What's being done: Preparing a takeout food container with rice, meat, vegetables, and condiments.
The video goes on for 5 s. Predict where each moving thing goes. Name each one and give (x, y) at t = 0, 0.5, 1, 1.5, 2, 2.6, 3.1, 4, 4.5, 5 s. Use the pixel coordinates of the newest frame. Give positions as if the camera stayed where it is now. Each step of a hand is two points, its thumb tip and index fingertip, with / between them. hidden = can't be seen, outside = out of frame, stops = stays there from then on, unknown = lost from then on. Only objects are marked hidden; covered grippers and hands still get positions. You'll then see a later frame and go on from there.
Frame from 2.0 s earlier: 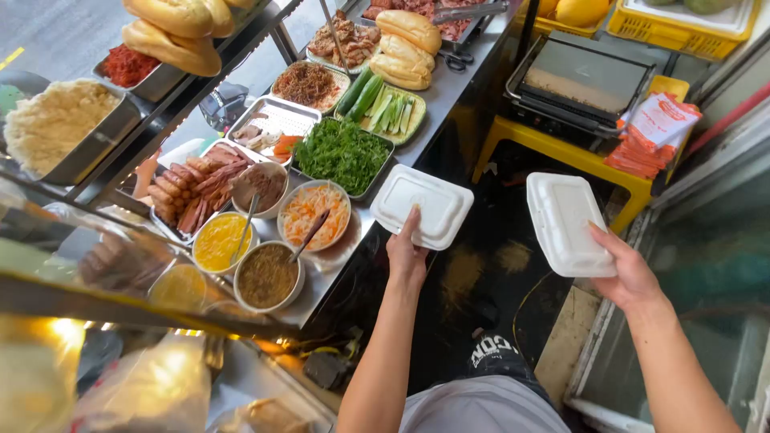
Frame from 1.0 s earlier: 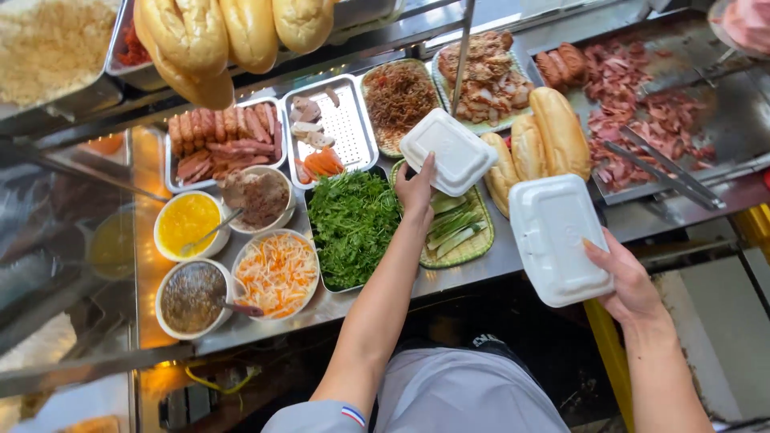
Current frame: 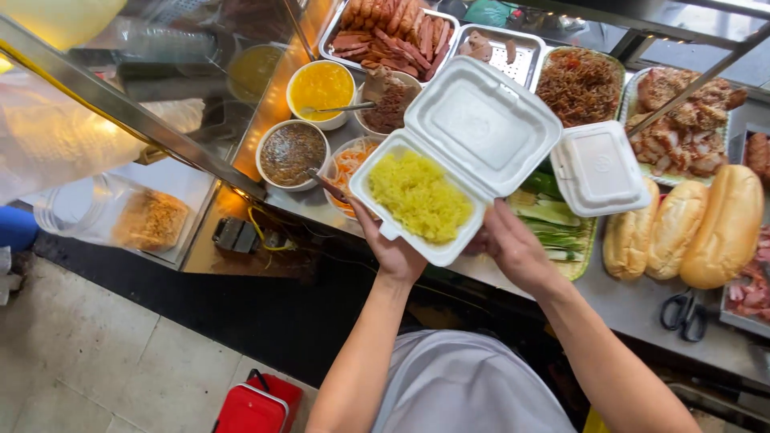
white foam takeout box with yellow rice: (451, 162) (274, 172) (277, 155) (285, 152) (284, 147) (318, 79) (307, 89) (303, 104) (321, 140) (526, 186)
metal pâté spoon: (443, 133) (443, 133) (369, 108) (387, 118) (399, 114) (353, 138) (398, 75) (361, 127) (398, 118) hidden
left hand: (349, 202)/(391, 162) (220, 202)/(261, 181) (226, 188)/(261, 167) (244, 182)/(272, 162) (246, 174)/(275, 155) (295, 122)/(320, 97) (275, 141)/(302, 113) (269, 145)/(298, 123) (273, 174)/(308, 157) (465, 183)/(497, 179)
right hand: (481, 216)/(461, 202) (414, 128)/(433, 101) (383, 130)/(384, 122) (402, 134)/(400, 131) (423, 112)/(415, 119) (381, 195)/(377, 174) (444, 79)/(436, 80) (403, 125)/(395, 127) (408, 123)/(411, 119) (677, 250)/(666, 241)

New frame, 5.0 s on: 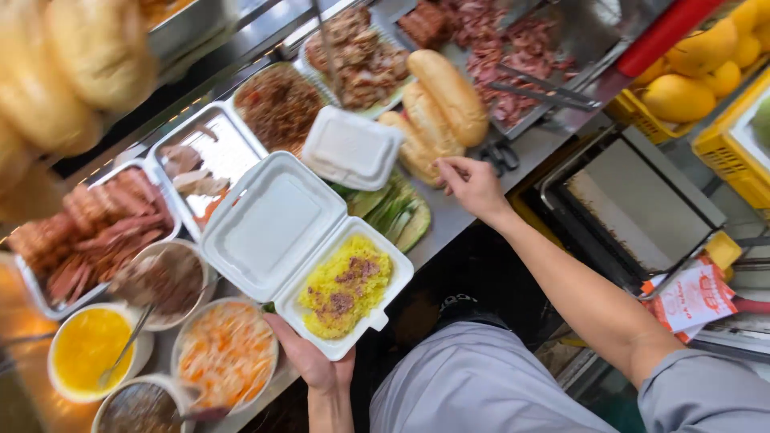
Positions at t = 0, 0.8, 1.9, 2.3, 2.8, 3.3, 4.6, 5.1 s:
white foam takeout box with yellow rice: (310, 255) (446, 169) (428, 188) (439, 183) (471, 147) (405, 177) (436, 190) (427, 195)
red squeeze bottle: (665, 32) (648, 66) (565, 187) (611, 171) (632, 113) (678, 24) (651, 75) (651, 75)
left hand: (264, 318)/(290, 272) (397, 214)/(419, 190) (393, 218)/(419, 193) (392, 217)/(423, 191) (409, 189)/(439, 163) (379, 216)/(390, 186) (394, 232)/(389, 231) (391, 229)/(379, 226)
right hand: (438, 170)/(429, 168) (666, 60)/(630, 60) (597, 168)/(635, 118) (619, 168)/(660, 112) (637, 108)/(599, 116) (645, 46)/(586, 102) (485, 191)/(473, 188) (513, 172)/(505, 166)

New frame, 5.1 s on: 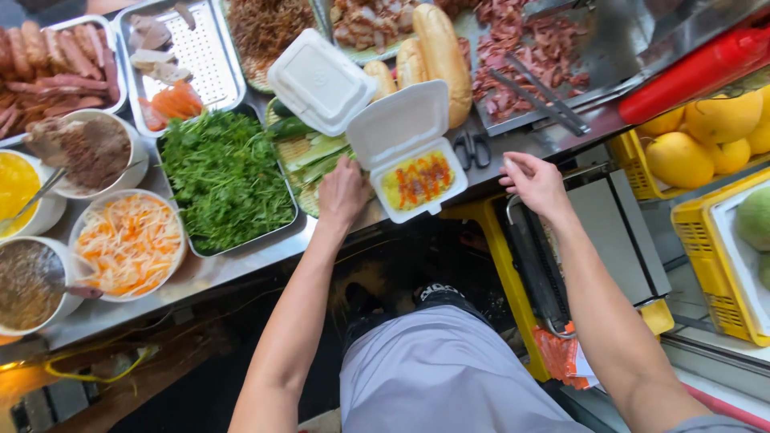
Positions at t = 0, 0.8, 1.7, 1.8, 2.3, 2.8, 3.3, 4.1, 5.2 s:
white foam takeout box with yellow rice: (407, 154) (407, 154) (407, 154) (407, 154) (407, 154) (401, 154) (378, 167) (127, 349) outside
black-handled scissors: (470, 144) (480, 166) (449, 221) (448, 223) (438, 224) (464, 161) (504, 175) (462, 162) (462, 162)
metal tongs: (541, 95) (541, 95) (541, 95) (541, 95) (541, 95) (541, 95) (541, 95) (515, 77) (44, 301)
cucumber strip: hidden (300, 205) (407, 186) (407, 184) (402, 184) (397, 191) (383, 213) (193, 360) outside
left hand: (366, 180)/(356, 174) (280, 199)/(271, 194) (386, 191)/(384, 185) (383, 191)/(383, 186) (386, 188)/(380, 185) (368, 194)/(372, 208) (336, 214)/(358, 192) (129, 420)/(144, 354) outside/(5, 429)
right hand: (508, 164)/(503, 156) (482, 192)/(487, 161) (453, 223)/(437, 240) (450, 226)/(437, 241) (438, 228)/(429, 244) (451, 176)/(456, 161) (497, 192)/(501, 162) (526, 113)/(536, 104) (109, 277)/(87, 256)

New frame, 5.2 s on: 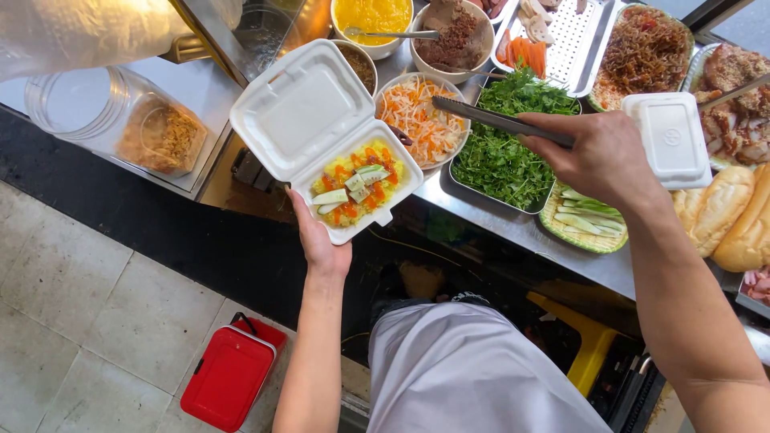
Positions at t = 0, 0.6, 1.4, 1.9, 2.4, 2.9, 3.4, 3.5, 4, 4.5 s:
white foam takeout box with yellow rice: (330, 146) (362, 109) (419, 71) (444, 40) (440, 16) (406, 7) (385, 19) (379, 32) (365, 53) (396, 37)
metal tongs: (505, 124) (486, 144) (606, 75) (588, 39) (624, 10) outside outside outside outside outside
cucumber strip: (344, 191) (367, 158) (406, 131) (430, 97) (426, 72) hidden hidden hidden hidden hidden
bunch of pickled radish and carrot shreds: (431, 108) (396, 146) (445, 111) (473, 73) (465, 45) (431, 35) (403, 53) (398, 63) (381, 90) (411, 74)
pale pork roll slice: hidden hidden (544, 13) (544, 13) outside (400, 68) (377, 84) (370, 93) (357, 112) (383, 96)
left hand: (288, 191)/(314, 162) (325, 158)/(354, 129) (370, 117)/(398, 93) (395, 84)/(413, 67) (393, 57)/(416, 41) (360, 45)/(387, 32) (334, 54)/(363, 48) (329, 64)/(358, 58) (315, 87)/(346, 80) (343, 63)/(374, 60)
right hand: (530, 144)/(527, 118) (524, 181)/(517, 137) (613, 126)/(624, 89) (586, 65)/(587, 49) (628, 37)/(629, 30) (555, 36)/(554, 13) outside outside outside outside

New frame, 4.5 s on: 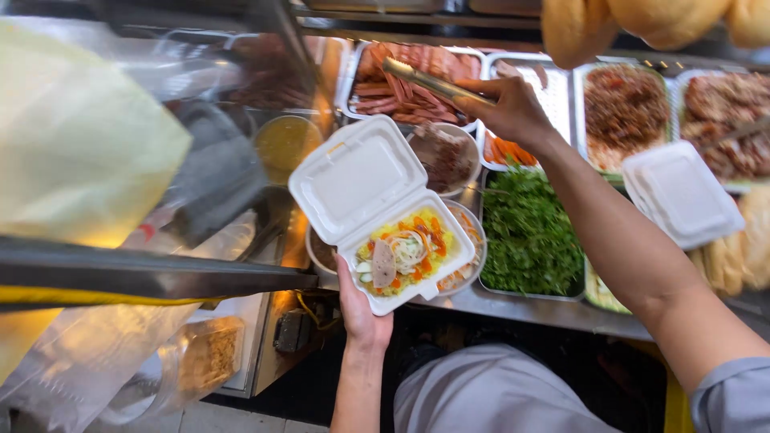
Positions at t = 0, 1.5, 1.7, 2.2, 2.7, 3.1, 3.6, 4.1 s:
white foam takeout box with yellow rice: (380, 216) (686, 267) (695, 269) (704, 281) (627, 251) (600, 248) (622, 247) (622, 247)
metal tongs: (439, 85) outside outside outside outside (735, 299) (720, 297) (749, 288)
bunch of pickled radish and carrot shreds: (407, 249) (640, 296) (649, 297) (664, 297) (596, 269) (571, 266) (572, 265) hidden
pale pork roll slice: (383, 263) (609, 291) (618, 292) (641, 293) (563, 270) (543, 265) (554, 263) hidden
bunch of pink ham strips: (395, 82) (698, 286) (701, 287) (699, 278) (693, 266) (633, 271) (620, 272) (595, 263)
left hand: (336, 256)/(362, 229) (588, 283)/(573, 277) (595, 288)/(581, 282) (613, 275)/(603, 281) (537, 263)/(535, 259) (515, 253)/(506, 275) (509, 256)/(504, 264) (585, 255)/(578, 249)
right hand: (461, 104)/(457, 85) outside outside outside outside (738, 311)/(720, 280) (723, 307)/(704, 278) (736, 310)/(726, 277)

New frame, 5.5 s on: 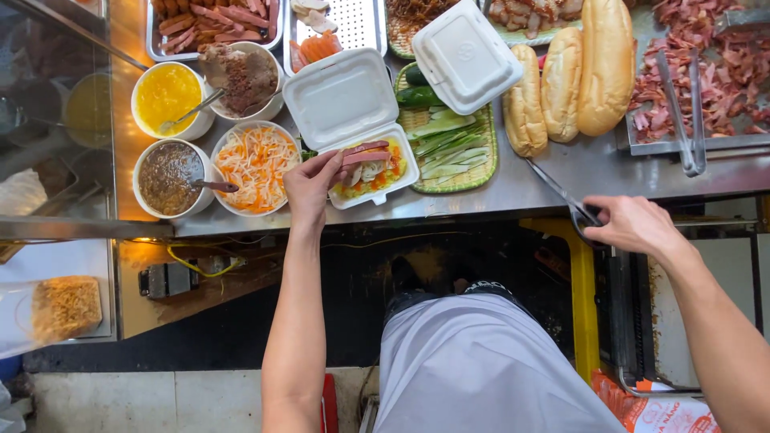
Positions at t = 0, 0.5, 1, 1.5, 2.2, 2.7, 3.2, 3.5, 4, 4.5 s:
white foam takeout box with yellow rice: (351, 131) (351, 131) (351, 131) (351, 131) (351, 131) (344, 128) (302, 120) (277, 124) (324, 102) (280, 103)
black-handled scissors: (570, 202) (428, 209) (426, 210) (410, 212) (447, 185) (429, 134) (412, 129) (383, 131) (385, 147) (387, 162)
metal tongs: (683, 113) (683, 113) (683, 113) (683, 113) (683, 113) (683, 113) (683, 113) (683, 113) (688, 89) (583, 28)
pale pork roll slice: hidden hidden hidden hidden (364, 166) (360, 156) (320, 160) (292, 171) (317, 160) (302, 157)
bunch of pink ham strips: (363, 154) (377, 161) (370, 156) (372, 165) (391, 162) (385, 157) (354, 154) (326, 160) (361, 147) (336, 141)
left hand: (338, 157)/(337, 151) (353, 168)/(355, 161) (348, 162)/(349, 158) (358, 168)/(352, 164) (364, 187)/(359, 184) (330, 163)/(338, 171) (281, 167)/(311, 145) (254, 178)/(286, 152) (287, 158)/(319, 133) (260, 164)/(299, 134)
right hand: (590, 229)/(590, 200) (431, 208)/(413, 227) (426, 207)/(413, 232) (404, 213)/(398, 227) (436, 197)/(439, 194) (418, 147)/(427, 135) (410, 140)/(415, 117) (402, 153)/(406, 129) (674, 118)/(721, 107) (591, 70)/(594, 52)

